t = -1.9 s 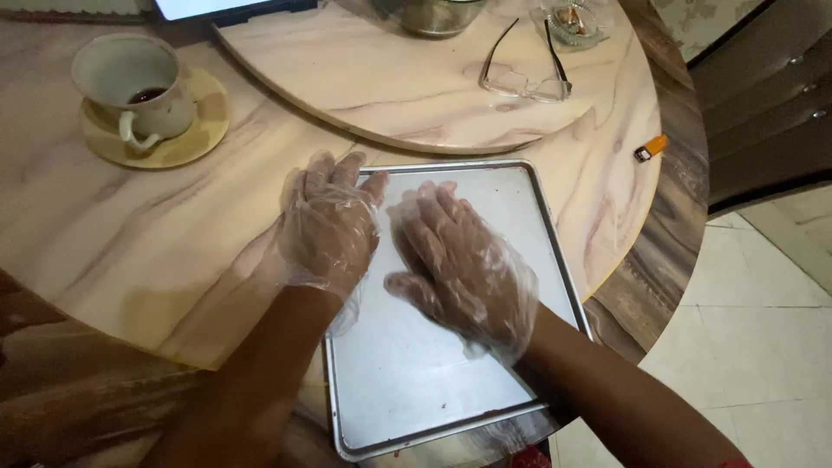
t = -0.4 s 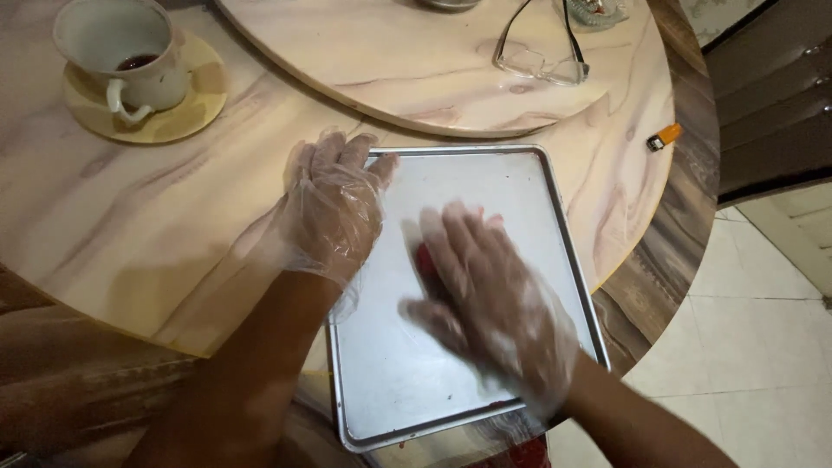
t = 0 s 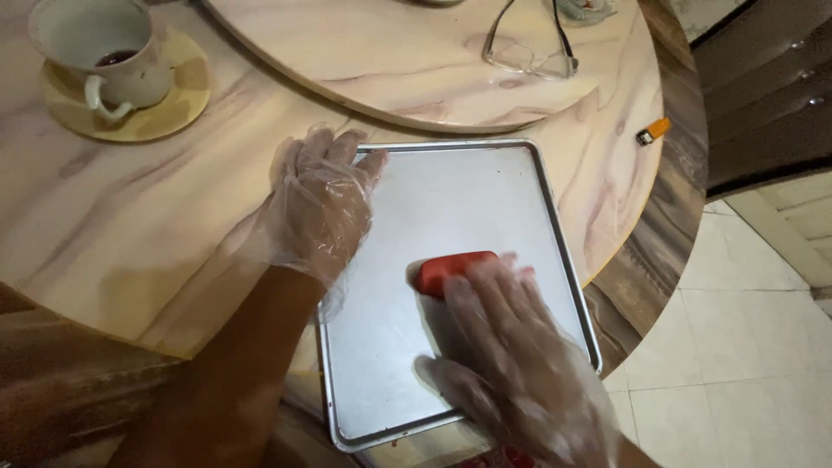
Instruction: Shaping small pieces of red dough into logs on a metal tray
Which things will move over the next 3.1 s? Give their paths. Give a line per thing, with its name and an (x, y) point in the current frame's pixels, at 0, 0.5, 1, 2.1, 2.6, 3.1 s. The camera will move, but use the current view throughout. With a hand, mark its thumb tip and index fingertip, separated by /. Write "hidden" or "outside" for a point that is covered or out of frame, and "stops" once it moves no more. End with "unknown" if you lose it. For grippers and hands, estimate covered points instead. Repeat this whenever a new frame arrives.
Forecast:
red dough log: (460, 272) (432, 213) (458, 284) (407, 199) (359, 202) (387, 273)
left hand: (363, 192)/(381, 157) (391, 206)/(382, 148) (316, 154)/(333, 132) (292, 197)/(310, 126) (286, 174)/(288, 160) (218, 240)/(265, 171)
right hand: (440, 381)/(434, 323) (396, 230)/(405, 162) (457, 393)/(450, 339) (389, 215)/(384, 186) (314, 172)/(319, 113) (321, 353)/(326, 262)

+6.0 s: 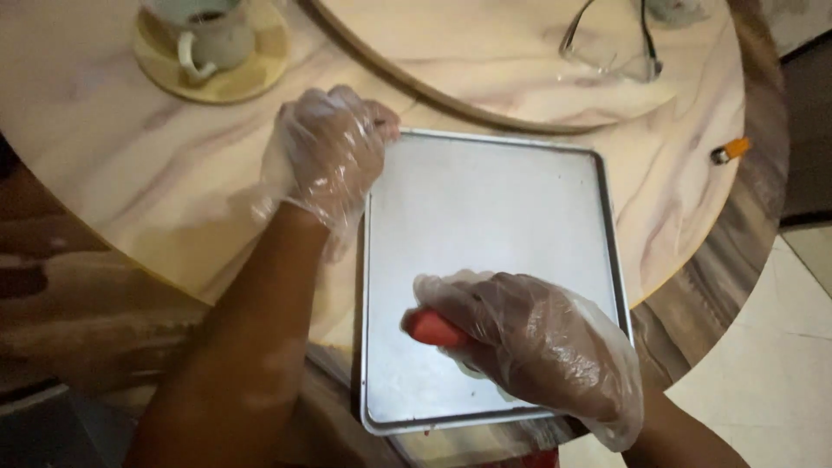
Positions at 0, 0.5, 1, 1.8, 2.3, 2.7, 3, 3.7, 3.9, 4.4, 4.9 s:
red dough log: (452, 330) (456, 171) (474, 221) (505, 307) (494, 318) (625, 196) (580, 171) (585, 209) (580, 242) (583, 253) (553, 321)
metal tray: (494, 276) (484, 279) (489, 282) (490, 272) (487, 283) (488, 281) (483, 285) (474, 289) (463, 292) stops
left hand: (346, 147)/(364, 144) (390, 124)/(391, 138) (392, 124)/(364, 129) (394, 124)/(392, 130) (397, 128)/(389, 123) (402, 125)/(392, 124) (393, 124)/(387, 128) (406, 130)/(398, 129) (402, 128)/(393, 127) (388, 124)/(398, 124) (365, 103)/(393, 118)
right hand: (422, 335)/(435, 319) (466, 170)/(453, 161) (404, 157)/(405, 73) (536, 360)/(486, 353) (485, 319)/(475, 309) (675, 230)/(614, 188) (596, 151)/(597, 117) (558, 248)/(589, 198) (566, 289)/(578, 270) (540, 268)/(574, 220) (547, 379)/(537, 343)

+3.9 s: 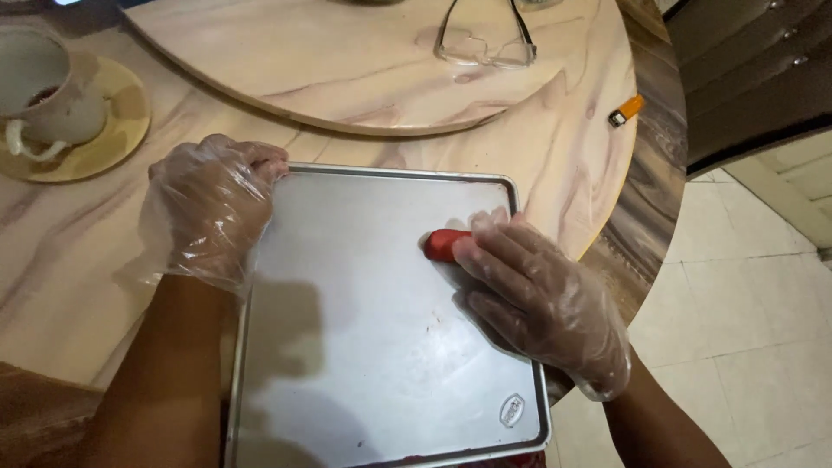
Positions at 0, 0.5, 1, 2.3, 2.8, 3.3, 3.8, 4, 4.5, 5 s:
red dough log: (460, 246) (462, 257) (468, 323) (479, 303) (415, 322) (343, 374) (325, 366) (273, 381) (380, 357) (331, 353)
metal tray: (387, 309) (390, 314) (389, 313) (404, 283) (405, 274) stops
left hand: (283, 162)/(276, 162) (257, 164)/(270, 161) (215, 153)/(274, 153) (236, 209)/(274, 175) (274, 166)/(245, 166) (259, 188)/(277, 164) (251, 173)/(268, 171) (257, 162)/(265, 166) (262, 178)/(268, 175) (261, 262)/(249, 174)
right hand: (462, 293)/(458, 276) (426, 281)/(446, 227) (471, 383)/(456, 348) (465, 323)/(449, 295) (467, 312)/(394, 323) (371, 402)/(369, 304) outside/(270, 377) outside/(138, 459) (450, 373)/(425, 313) outside/(238, 407)

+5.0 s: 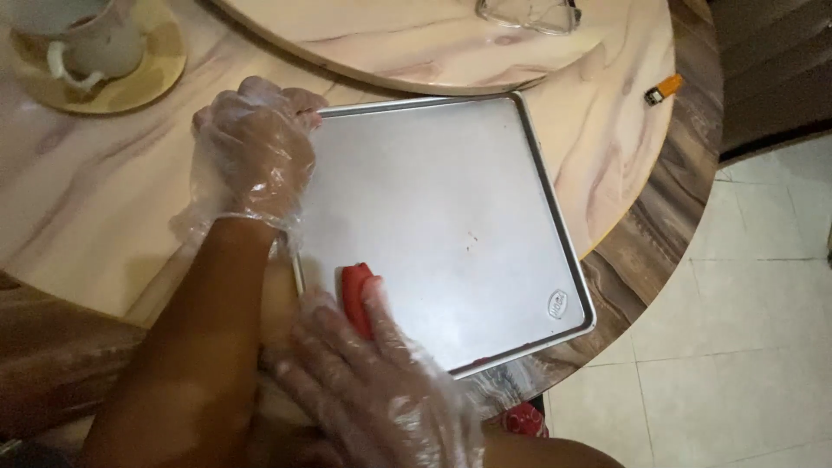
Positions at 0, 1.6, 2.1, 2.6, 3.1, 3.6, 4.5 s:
red dough log: (361, 307) (374, 151) (354, 180) (381, 231) (357, 260) (377, 228) (276, 181)
metal tray: (432, 242) (435, 250) (407, 230) (386, 215) (405, 235) (428, 232) (434, 230)
left hand: (289, 216)/(281, 126) (309, 104)/(292, 125) unknown
right hand: (304, 450)/(272, 350) (374, 136)/(364, 80) (353, 265)/(354, 179) (378, 248)/(373, 197) (364, 275)/(316, 228) (348, 242)/(339, 226) (299, 219)/(260, 191)

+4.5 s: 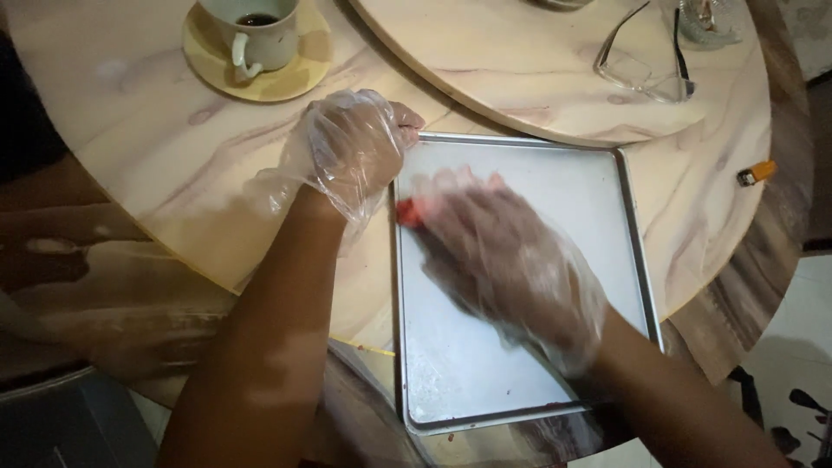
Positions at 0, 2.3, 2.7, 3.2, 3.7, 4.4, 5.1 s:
red dough log: (424, 211) (541, 321) (540, 190) (568, 203) (593, 271) (589, 340) (582, 365)
metal tray: (523, 276) (516, 274) (509, 284) (517, 287) (513, 295) (515, 295) (507, 293)
left hand: (418, 130)/(405, 124) (411, 126)/(416, 135) (419, 128)/(420, 137) (440, 141)/(442, 141) (444, 135)/(441, 132) (457, 131)/(455, 138) (441, 130)/(453, 137)
right hand: (438, 250)/(425, 222) (527, 321)/(519, 298) (558, 179)/(559, 170) (559, 242)/(565, 179) (602, 275)/(612, 232) (650, 414)/(540, 380) (588, 456)/(646, 370)

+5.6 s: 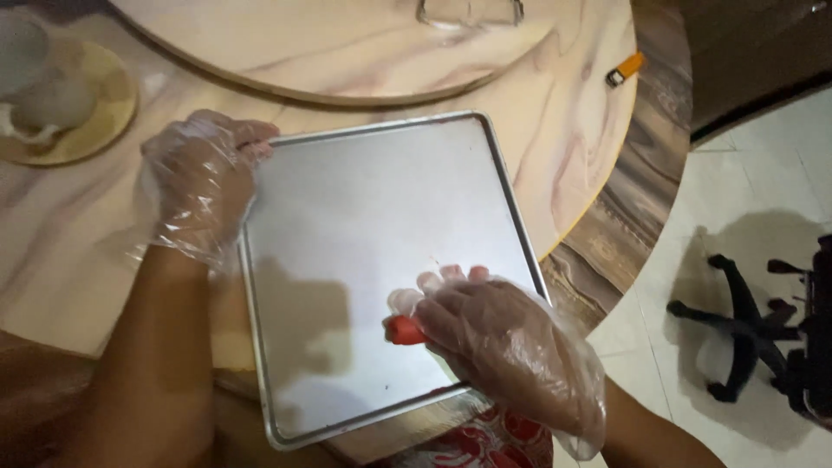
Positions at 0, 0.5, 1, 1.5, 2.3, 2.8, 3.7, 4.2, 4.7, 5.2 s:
red dough log: (421, 328) (456, 294) (511, 189) (511, 189) (511, 189) (511, 189) (511, 189) (511, 189) (499, 147) (474, 125)
metal tray: (393, 270) (394, 277) (395, 277) (400, 268) (396, 240) (394, 245) (399, 254) stops
left hand: (271, 140)/(271, 140) (222, 135)/(240, 136) (284, 137)/(269, 142) (265, 147)/(255, 140) (264, 144)/(274, 130) (265, 144)/(274, 135) (268, 140)/(274, 132) (269, 141)/(273, 133) (271, 135)/(259, 138) (270, 137)/(272, 129)
right hand: (434, 325)/(400, 303) (464, 273)/(420, 268) (524, 85)/(530, 72) (412, 99)/(407, 82) (444, 103)/(441, 69) (473, 97)/(455, 108) (456, 102)/(439, 92) (504, 74)/(510, 64) (449, 149)/(478, 157) (481, 152)/(476, 152)

